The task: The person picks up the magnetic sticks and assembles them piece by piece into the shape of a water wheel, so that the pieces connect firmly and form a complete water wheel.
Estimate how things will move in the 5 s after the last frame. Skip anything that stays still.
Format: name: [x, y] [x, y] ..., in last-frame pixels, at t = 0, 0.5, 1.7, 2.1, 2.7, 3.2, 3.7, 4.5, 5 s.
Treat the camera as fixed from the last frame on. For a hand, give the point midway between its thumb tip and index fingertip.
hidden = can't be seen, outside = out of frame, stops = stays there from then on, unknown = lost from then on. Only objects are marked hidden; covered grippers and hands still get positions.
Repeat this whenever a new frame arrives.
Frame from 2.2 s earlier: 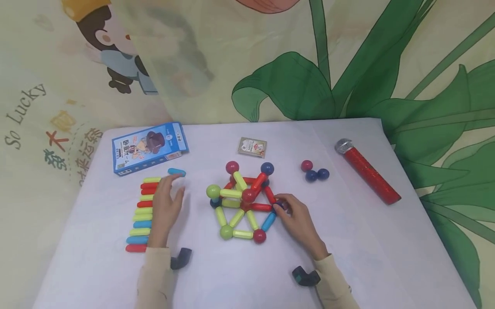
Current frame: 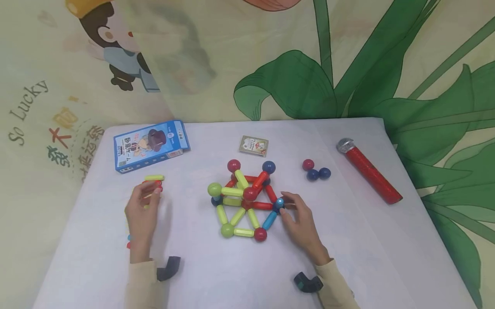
lime green magnetic stick: [155, 178] [157, 177] [258, 194] [263, 194] [268, 195] [268, 195] [268, 195] [274, 197] [274, 196]
dark blue magnetic ball: [312, 175] [312, 175] [312, 175] [312, 175] [312, 175] [312, 175] [303, 179] [286, 197] [286, 197]
left hand: [157, 183] [157, 173] [250, 196] [251, 193] [197, 184] [201, 184] [243, 191] [270, 198] [270, 199]
right hand: [280, 202] [285, 200] [273, 192] [270, 193] [273, 196] [285, 187] [298, 179] [286, 195] [283, 195]

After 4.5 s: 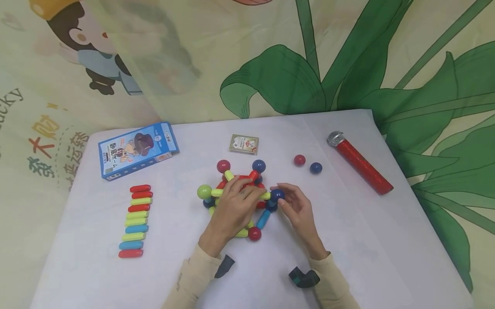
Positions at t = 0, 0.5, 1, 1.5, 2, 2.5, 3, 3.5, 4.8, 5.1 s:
lime green magnetic stick: [265, 196] [265, 195] [266, 197] [259, 196] [260, 194] [261, 189] [251, 177] [250, 177] [215, 197] [215, 197]
dark blue magnetic ball: [277, 196] [277, 195] [277, 196] [278, 197] [278, 196] [279, 187] [252, 161] [250, 161] [196, 202] [196, 201]
left hand: [261, 198] [261, 198] [262, 200] [198, 183] [207, 202] [211, 210] [232, 251] [220, 191] [135, 181] [140, 183]
right hand: [277, 193] [274, 194] [273, 196] [268, 201] [267, 202] [268, 194] [257, 170] [276, 216] [263, 192] [262, 192]

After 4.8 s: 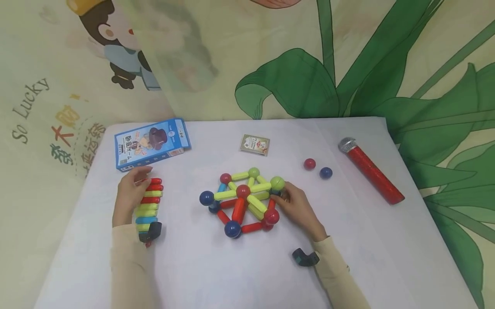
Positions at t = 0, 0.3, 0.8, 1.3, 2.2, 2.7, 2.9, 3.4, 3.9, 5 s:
red magnetic stick: [155, 181] [155, 178] [180, 198] [214, 219] [218, 211] stops
red magnetic stick: [155, 187] [155, 187] [155, 187] [155, 187] [155, 187] [155, 187] [155, 187] [157, 183] [232, 207] [250, 222]
left hand: [148, 174] [153, 176] [175, 196] [207, 213] [206, 205] [158, 193] [142, 176] [158, 179] [229, 207] [252, 225]

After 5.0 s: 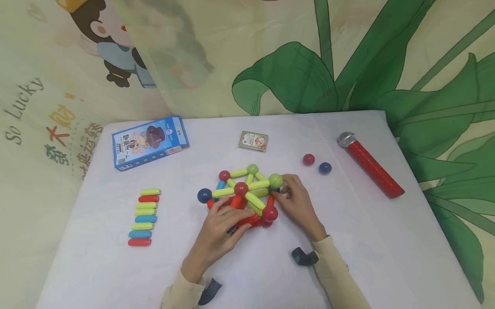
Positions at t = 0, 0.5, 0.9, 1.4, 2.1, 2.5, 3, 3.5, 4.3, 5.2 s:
lime green magnetic stick: [151, 191] [151, 191] [151, 191] [151, 191] [153, 191] [163, 177] [266, 194] [275, 198] stops
left hand: [251, 222] [216, 225] [228, 225] [232, 222] [153, 188] [163, 175] [265, 198] [209, 184] [200, 193] [215, 200]
right hand: [275, 187] [270, 210] [267, 213] [271, 205] [288, 195] [289, 195] [272, 189] [279, 187] [286, 169] [275, 186]

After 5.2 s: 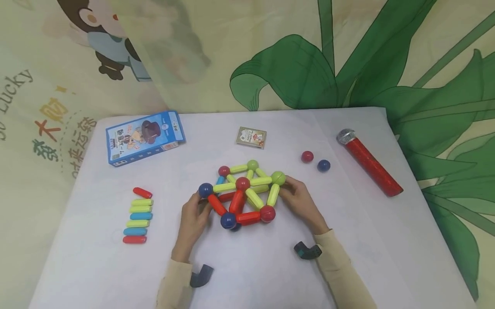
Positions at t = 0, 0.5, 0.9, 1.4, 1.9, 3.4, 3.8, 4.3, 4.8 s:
magnetic stick-and-ball wheel structure: [242, 194] [242, 195] [242, 193] [242, 193] [243, 192] [242, 189] [244, 189] [246, 207] [247, 216]
blue magnetic stick: hidden hidden hidden hidden hidden hidden [206, 187] [206, 212] [207, 221]
lime green magnetic stick: [224, 187] [225, 188] [224, 186] [225, 185] [225, 185] [224, 181] [223, 196] [226, 231] [227, 241]
dark blue magnetic ball: [206, 190] [205, 191] [206, 189] [206, 187] [207, 187] [206, 183] [203, 198] [205, 233] [206, 243]
lime green magnetic stick: [273, 195] [273, 196] [273, 195] [273, 193] [273, 195] [273, 191] [275, 207] hidden hidden
left hand: [212, 198] [212, 218] [236, 221] [234, 219] [199, 205] [215, 181] [215, 171] [219, 192] [219, 203]
right hand: [273, 184] [280, 199] [261, 218] [259, 218] [283, 197] [267, 175] [267, 166] [268, 184] [265, 196]

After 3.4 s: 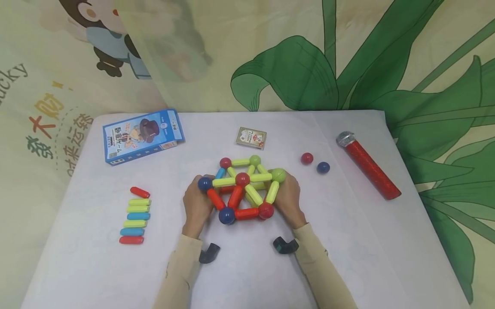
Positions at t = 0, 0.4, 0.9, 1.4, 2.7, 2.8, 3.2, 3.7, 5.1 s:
magnetic stick-and-ball wheel structure: [241, 190] [244, 190] [245, 209] [247, 217] stops
blue magnetic stick: hidden [206, 188] [206, 214] [208, 223] [206, 227] stops
lime green magnetic stick: [224, 182] [223, 197] [226, 233] [226, 243] stops
dark blue magnetic ball: [205, 184] [203, 199] [204, 235] [205, 245] stops
red magnetic stick: [216, 199] [215, 213] hidden hidden hidden hidden hidden hidden hidden
red magnetic stick: [247, 213] [247, 225] hidden hidden hidden hidden hidden hidden hidden
lime green magnetic stick: [272, 192] [274, 208] hidden hidden hidden hidden hidden hidden hidden
red magnetic stick: [140, 192] [140, 192] [140, 192] [140, 192] [148, 179] [159, 182] [237, 238] stops
lime green magnetic stick: [138, 203] [138, 203] [138, 203] [138, 203] [138, 203] [138, 203] [138, 203] [138, 203] [226, 217]
left hand: [214, 181] [215, 172] [218, 193] [218, 204] [148, 173] [157, 176] [234, 239] [164, 200] [219, 202]
right hand: [267, 176] [267, 167] [268, 185] [266, 197] [296, 194] stops

